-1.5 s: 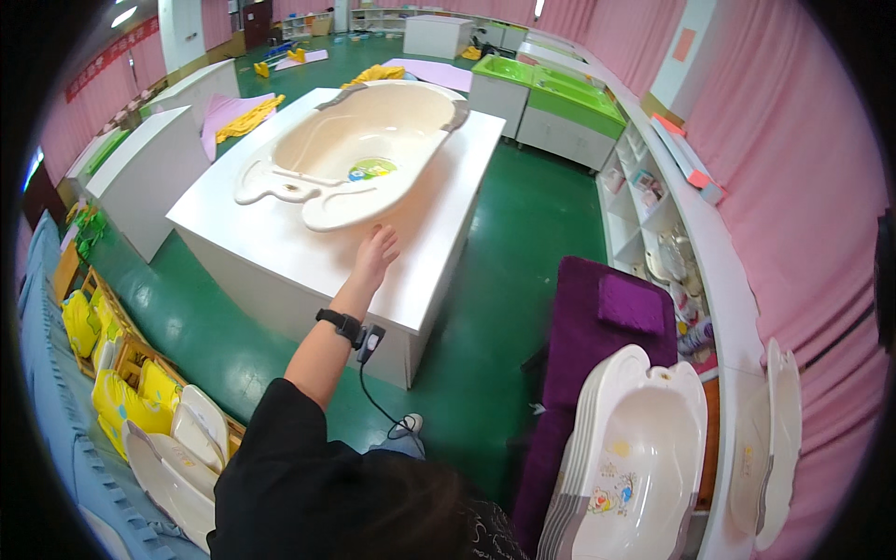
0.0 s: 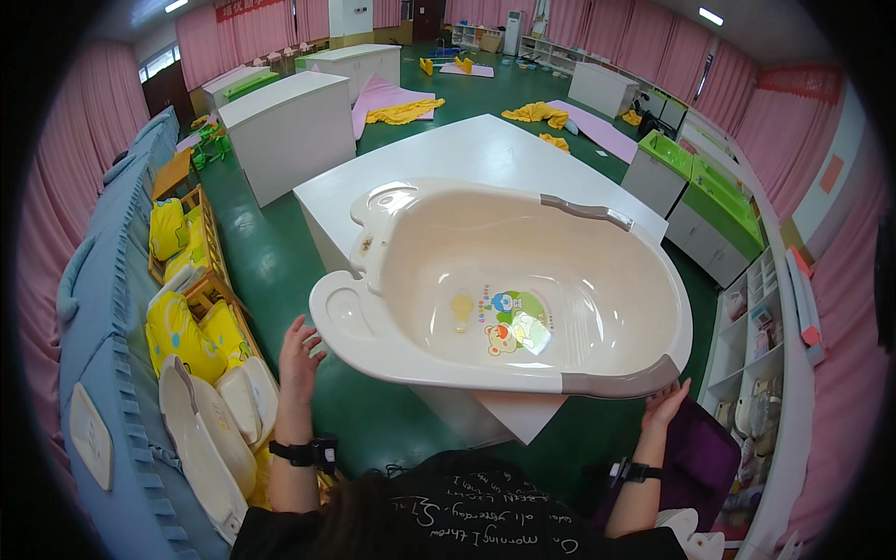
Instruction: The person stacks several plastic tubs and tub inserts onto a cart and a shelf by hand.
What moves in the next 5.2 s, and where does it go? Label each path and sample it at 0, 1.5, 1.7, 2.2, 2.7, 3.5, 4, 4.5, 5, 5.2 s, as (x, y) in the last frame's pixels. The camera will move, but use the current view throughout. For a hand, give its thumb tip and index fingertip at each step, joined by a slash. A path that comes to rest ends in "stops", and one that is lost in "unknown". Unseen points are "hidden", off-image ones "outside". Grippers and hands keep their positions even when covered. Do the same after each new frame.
cream baby bathtub with green cartoon print: (504, 291) (569, 314) (535, 512) outside outside outside stops
left hand: (308, 329)/(313, 319) (428, 190)/(464, 189) (474, 264)/(514, 275) (601, 515)/(625, 523) (668, 501)/(673, 511) outside/(639, 558) unknown
right hand: (686, 380)/(670, 370) outside outside unknown

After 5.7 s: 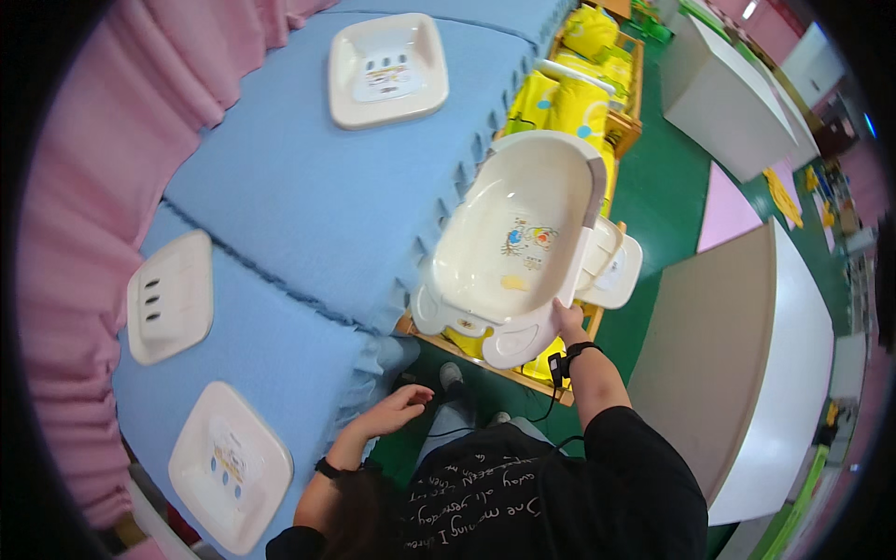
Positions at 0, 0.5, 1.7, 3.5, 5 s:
cream baby bathtub with bear print: (515, 245) (570, 266) (644, 326) hidden outside
left hand: (422, 412)/(430, 397) (498, 355)/(476, 376) (540, 390)/(527, 393) outside outside
right hand: (553, 300)/(557, 302) (600, 346)/(597, 345) (695, 339)/(703, 339) outside outside

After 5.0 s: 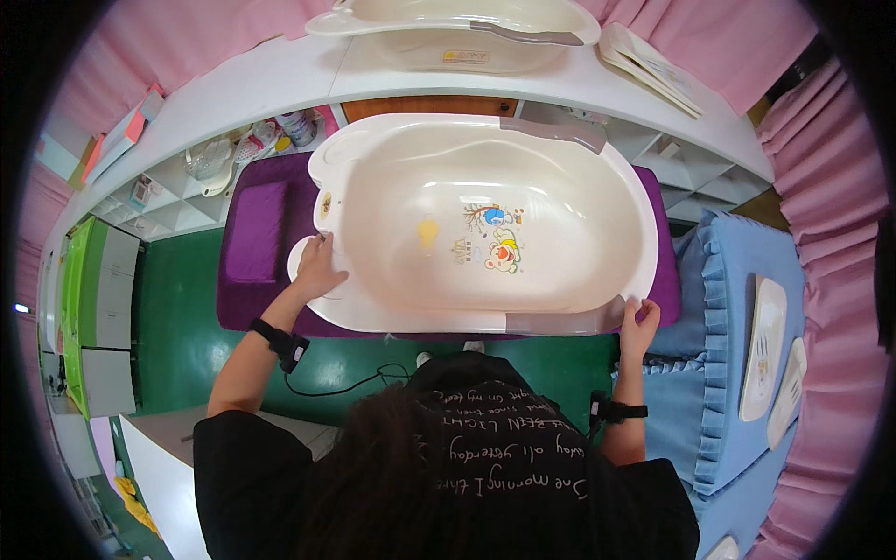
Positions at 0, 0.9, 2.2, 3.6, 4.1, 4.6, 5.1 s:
cream baby bathtub with bear print: (479, 227) (439, 296) stops
cream baby bathtub with green cartoon print: (455, 28) (455, 28) (472, 42) (481, 198) (490, 191) (474, 181) (485, 173)
left hand: (345, 273)/(328, 234) (358, 273)/(334, 244) (373, 299)/(349, 266) (226, 264)/(246, 241) (271, 218)/(258, 206) (254, 214)/(250, 202) unknown
right hand: (630, 302)/(643, 301) (664, 118)/(663, 111) (570, 72)/(563, 78) (630, 286)/(621, 291) (607, 253)/(614, 259) (585, 241)/(600, 238) (619, 278)/(627, 266)

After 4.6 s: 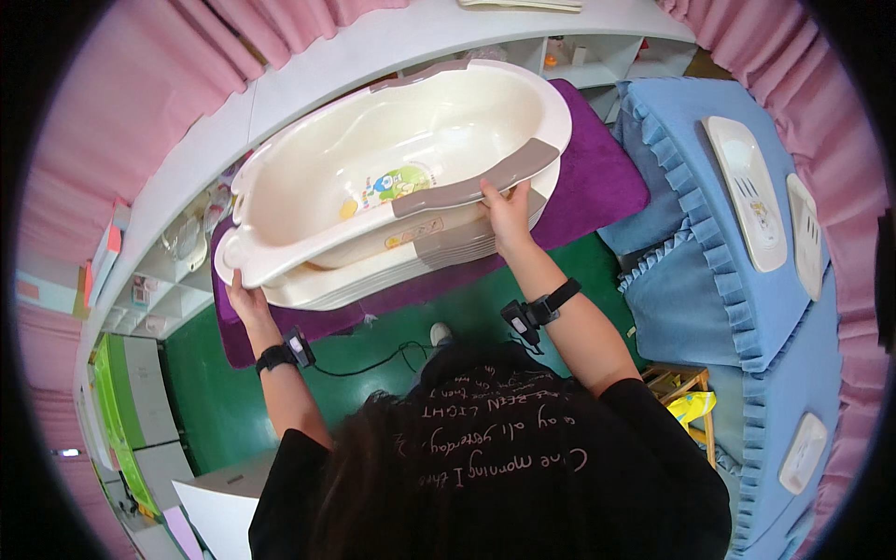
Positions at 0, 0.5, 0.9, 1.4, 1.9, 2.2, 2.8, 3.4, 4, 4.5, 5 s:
cream baby bathtub with green cartoon print: (392, 168) (397, 158) (410, 177) (403, 177) (402, 176) (396, 173) (394, 170) (456, 137) (581, 122) stops
right hand: (489, 179)/(506, 170) (527, 198)/(534, 184) (566, 233)/(563, 254) (567, 168)/(593, 156) (562, 205)/(588, 189) (557, 204)/(581, 189) (575, 207)/(598, 199) (604, 276)/(605, 270) (637, 443)/(637, 437) (568, 508)/(569, 502) (579, 516)/(578, 511)

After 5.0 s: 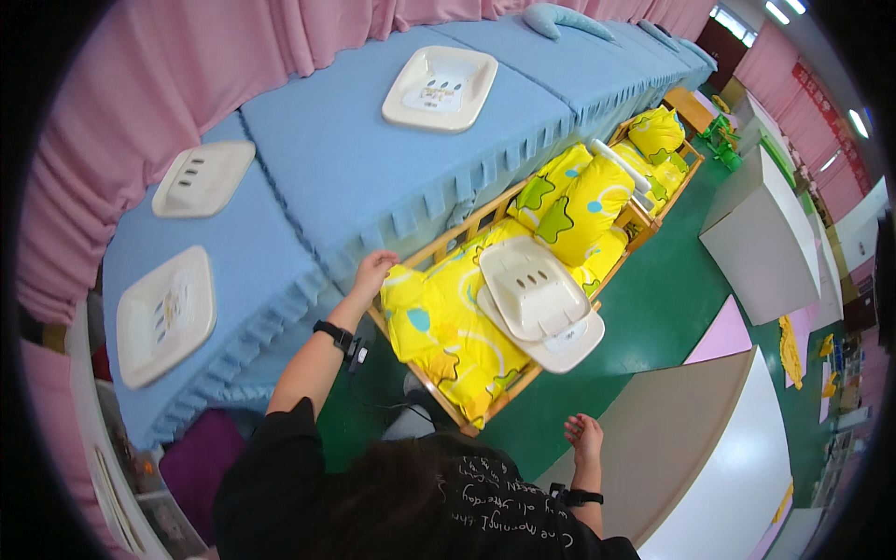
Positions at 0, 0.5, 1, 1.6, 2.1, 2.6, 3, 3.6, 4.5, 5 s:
cream slotted bath seat insert: (440, 88) (440, 88) (442, 86) (393, 229) (394, 537) outside outside outside outside outside
left hand: (389, 263)/(395, 257) (398, 143)/(388, 147) (405, 121)/(397, 126) (320, 299)/(311, 287) outside outside outside outside outside outside
right hand: (585, 416)/(580, 415) (586, 428)/(580, 427) (583, 435)/(577, 434) (586, 363)/(579, 364) (451, 347)/(435, 354) (314, 499)/(307, 499) outside/(272, 557) outside outside outside/(299, 559)

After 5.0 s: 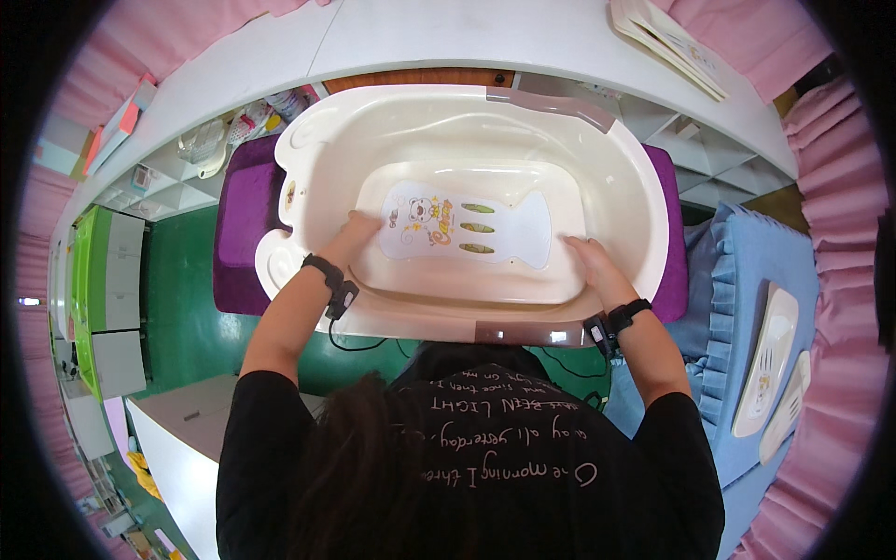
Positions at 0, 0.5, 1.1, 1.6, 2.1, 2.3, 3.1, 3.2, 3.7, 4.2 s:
cream slotted bath seat insert: (469, 230) (468, 219) (479, 190) stops
cream slotted bath seat insert: (764, 361) (764, 361) (764, 361) (764, 361) (764, 361) (764, 361) (759, 343) (762, 347) (713, 294) (584, 274)
left hand: (380, 224)/(364, 220) (380, 217)/(379, 221) (390, 216)/(391, 205) (485, 209)/(495, 205) (651, 256)/(661, 258) (683, 281)/(688, 284) (743, 305)/(739, 298) (753, 315)/(748, 308) (674, 295)/(663, 284) (439, 246)/(447, 226)
right hand: (565, 237)/(571, 239) (570, 240)/(579, 238) (600, 216)/(589, 214) (663, 372)/(657, 355) (677, 441)/(675, 428) (685, 440)/(685, 429) (719, 416)/(714, 413) (730, 421)/(725, 413) (740, 335)/(729, 323) (713, 239)/(696, 218)

